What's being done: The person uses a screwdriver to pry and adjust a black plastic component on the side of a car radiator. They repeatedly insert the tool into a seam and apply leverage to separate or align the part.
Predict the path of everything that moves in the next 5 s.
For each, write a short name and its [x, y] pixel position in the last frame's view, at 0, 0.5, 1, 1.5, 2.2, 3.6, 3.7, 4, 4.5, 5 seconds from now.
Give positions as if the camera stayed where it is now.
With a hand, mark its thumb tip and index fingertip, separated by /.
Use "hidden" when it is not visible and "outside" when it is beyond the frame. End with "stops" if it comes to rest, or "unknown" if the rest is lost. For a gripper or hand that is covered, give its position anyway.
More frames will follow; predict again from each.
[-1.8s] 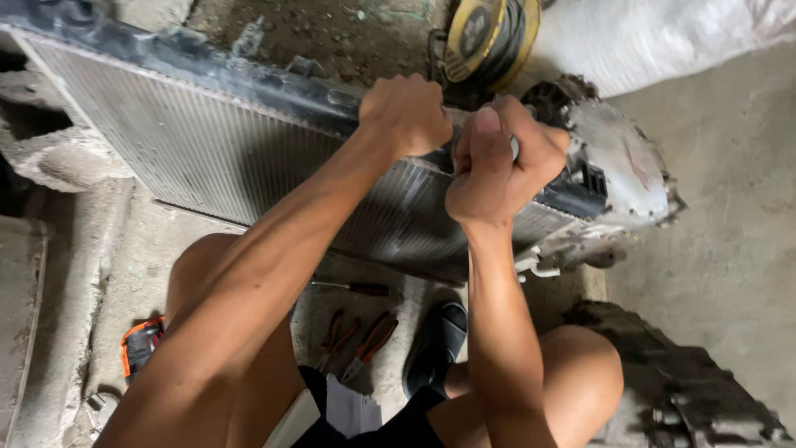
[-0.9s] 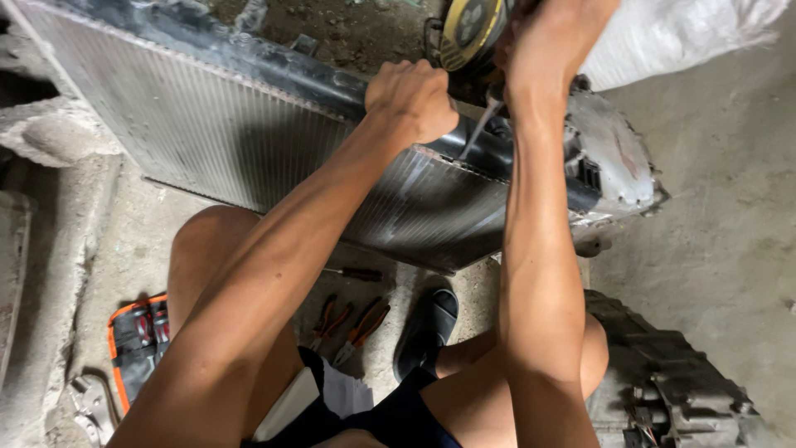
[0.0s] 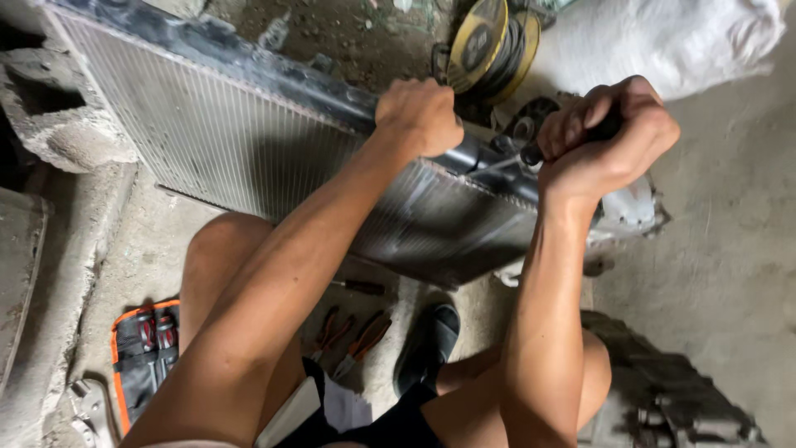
long screwdriver with black and red handle: [535, 153] [522, 149] [522, 114] [542, 137] [523, 158] hidden hidden [597, 256] [533, 214] [553, 219]
car radiator with black plastic tank: [311, 159] [311, 167] [312, 167] [317, 175] [311, 176] [312, 213] [322, 206] [324, 197] [345, 205] [373, 204]
left hand: [436, 136]/[429, 129] [440, 131]/[428, 128] [437, 130]/[428, 129] [446, 142]/[433, 130] [434, 140]/[420, 148] [430, 187]/[434, 173] [451, 172]/[430, 172] [474, 197]/[427, 167] [455, 229]/[438, 157] [453, 216]/[468, 178]
right hand: [662, 101]/[604, 140] [649, 78]/[589, 112] [613, 11]/[583, 48] [680, 35]/[617, 75] [642, 68]/[584, 116] unknown

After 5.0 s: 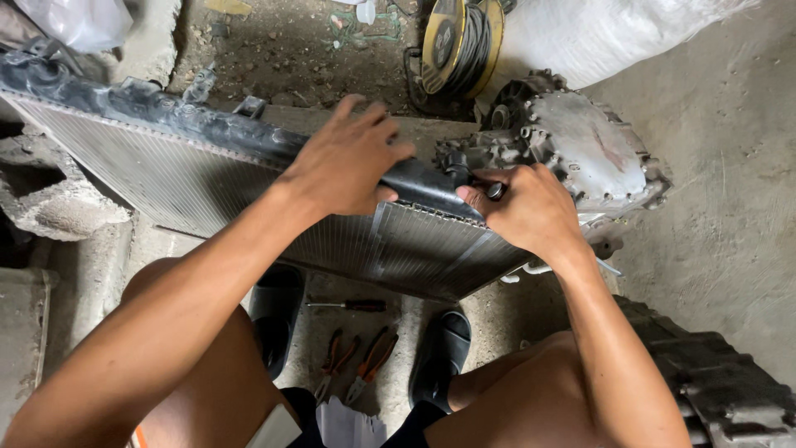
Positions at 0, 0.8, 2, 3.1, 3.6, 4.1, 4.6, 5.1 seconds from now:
long screwdriver with black and red handle: [495, 190] [496, 188] [492, 184] [487, 184] [486, 187] [486, 189] [548, 179] [674, 277]
car radiator with black plastic tank: [298, 197] [291, 197] [292, 191] [284, 195] [284, 195] [286, 199] stops
left hand: [391, 201]/[403, 160] [417, 203]/[389, 204] [398, 204]/[382, 199] [408, 216]/[393, 207] [415, 213]/[433, 206] [408, 214]/[407, 201] [411, 194]/[382, 156] [414, 210]/[368, 177]
right hand: [460, 192]/[475, 175] [460, 191]/[477, 175] [457, 187]/[473, 172] [452, 187]/[468, 169] [451, 187]/[467, 171] [450, 191]/[464, 173] [520, 161]/[512, 166] outside

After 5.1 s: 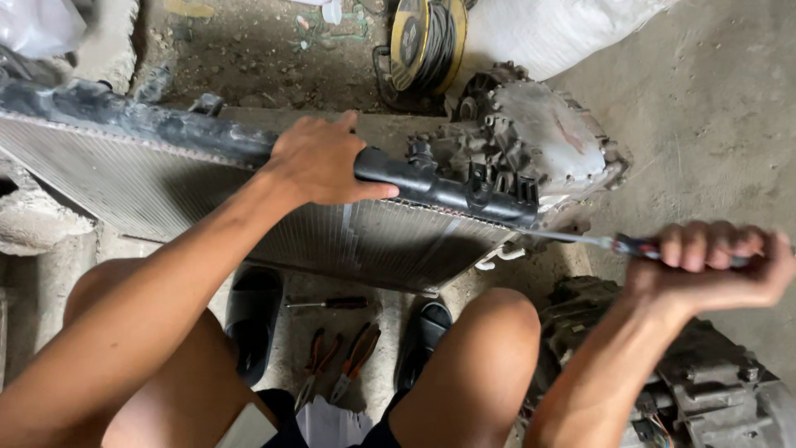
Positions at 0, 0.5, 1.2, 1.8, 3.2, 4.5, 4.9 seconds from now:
long screwdriver with black and red handle: [632, 246] [591, 236] [574, 243] [569, 237] [556, 226] [587, 250] [548, 232]
left hand: [392, 202]/[346, 173] [391, 206]/[349, 169] [391, 211]/[347, 174] [389, 207]/[349, 169] [398, 206]/[355, 160] stops
right hand: [781, 239]/[738, 253] [723, 228]/[691, 244] [687, 232]/[658, 264] [672, 230]/[647, 258] [655, 213]/[633, 247] [683, 242]/[655, 269] [659, 224]/[633, 255]

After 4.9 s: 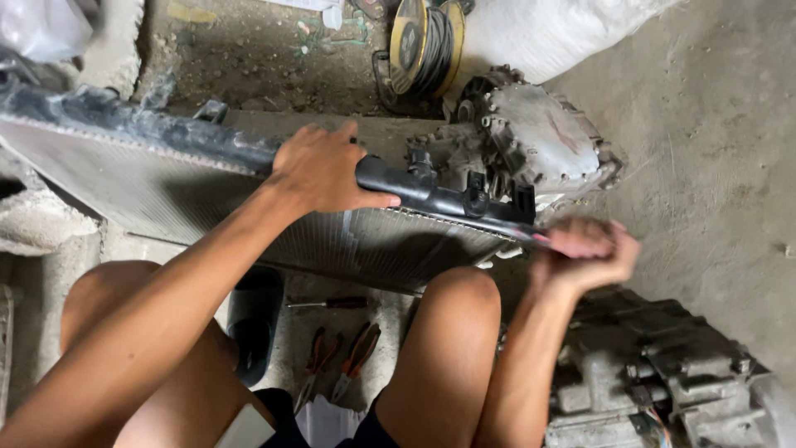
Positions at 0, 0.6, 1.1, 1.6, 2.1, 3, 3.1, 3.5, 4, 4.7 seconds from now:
long screwdriver with black and red handle: [535, 236] [558, 241] [566, 242] [624, 238] [486, 160] [532, 131] [495, 113] [400, 125] [370, 143] [395, 159]
car radiator with black plastic tank: [266, 205] [269, 206] [270, 204] [267, 204] [296, 219] [284, 194] [278, 190] [255, 188] [247, 184] [254, 188]
left hand: [392, 212]/[348, 171] [395, 211]/[351, 168] [397, 212]/[355, 165] [335, 209]/[353, 133] [307, 182]/[302, 129] [319, 170]/[324, 113] [321, 170]/[323, 99] [347, 167]/[318, 120] [347, 173]/[322, 134] [351, 177]/[331, 132]
right hand: [636, 227]/[614, 257] [661, 232]/[640, 257] [670, 233]/[648, 257] [742, 213]/[717, 243] [496, 119]/[503, 92] [584, 54]/[540, 107] [554, 21]/[509, 92] [456, 61]/[422, 103] [400, 118]/[359, 104] [451, 138]/[422, 165]

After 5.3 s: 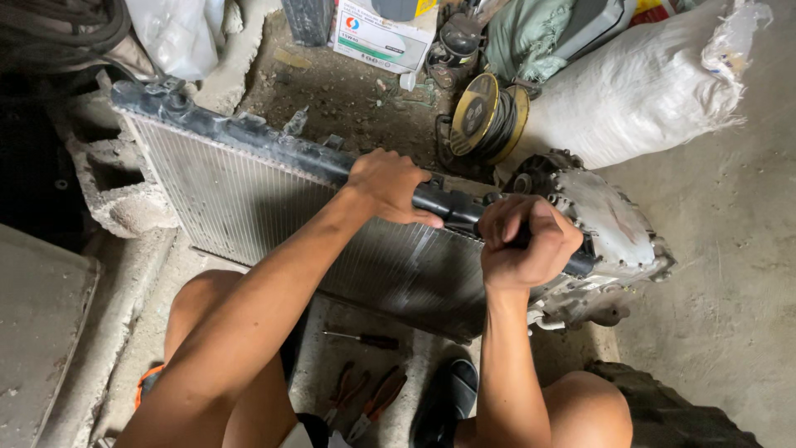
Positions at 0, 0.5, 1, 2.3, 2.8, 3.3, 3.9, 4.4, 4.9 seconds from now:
long screwdriver with black and red handle: [500, 231] [498, 238] [465, 220] [489, 179] [489, 219] [482, 243] [481, 187] [496, 184] [492, 227]
left hand: [438, 233]/[410, 199] [444, 238]/[409, 189] [442, 236]/[403, 199] [450, 237]/[404, 207] [451, 243]/[402, 209] [444, 252]/[402, 208] [450, 231]/[395, 214] [455, 231]/[403, 213] [451, 249]/[401, 212]
right hand: [549, 210]/[512, 236] [540, 219]/[503, 242] [494, 187]/[467, 220] [550, 97]/[523, 129] [565, 154]/[530, 188] [537, 219]/[495, 233] [554, 106]/[516, 138] [570, 96]/[537, 126] [579, 183]/[538, 202]

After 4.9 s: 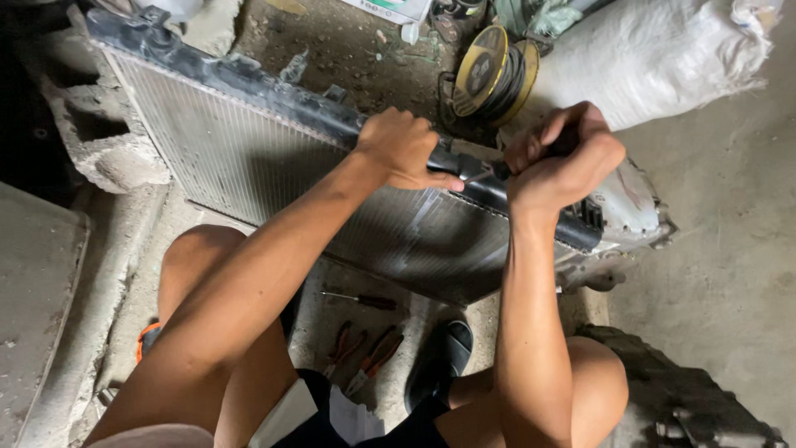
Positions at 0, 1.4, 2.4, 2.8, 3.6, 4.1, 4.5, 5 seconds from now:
long screwdriver with black and red handle: [505, 169] [500, 123] [496, 115] [523, 116] [504, 138] [498, 130] [497, 124] [508, 142]
car radiator with black plastic tank: [338, 180] [337, 177] [340, 178] [351, 191] [345, 185] stops
left hand: [457, 198]/[404, 160] [468, 180]/[413, 150] [469, 181]/[405, 161] [472, 185]/[418, 161] [469, 191]/[414, 160] [472, 180]/[405, 169] [475, 179]/[412, 161] [469, 191]/[449, 150]
right hand: [608, 117]/[559, 140] [593, 9]/[550, 53] [581, 8]/[545, 40] outside/[578, 41] [595, 39]/[552, 80] [589, 14]/[545, 54] [588, 6]/[550, 43] [593, 54]/[559, 93]

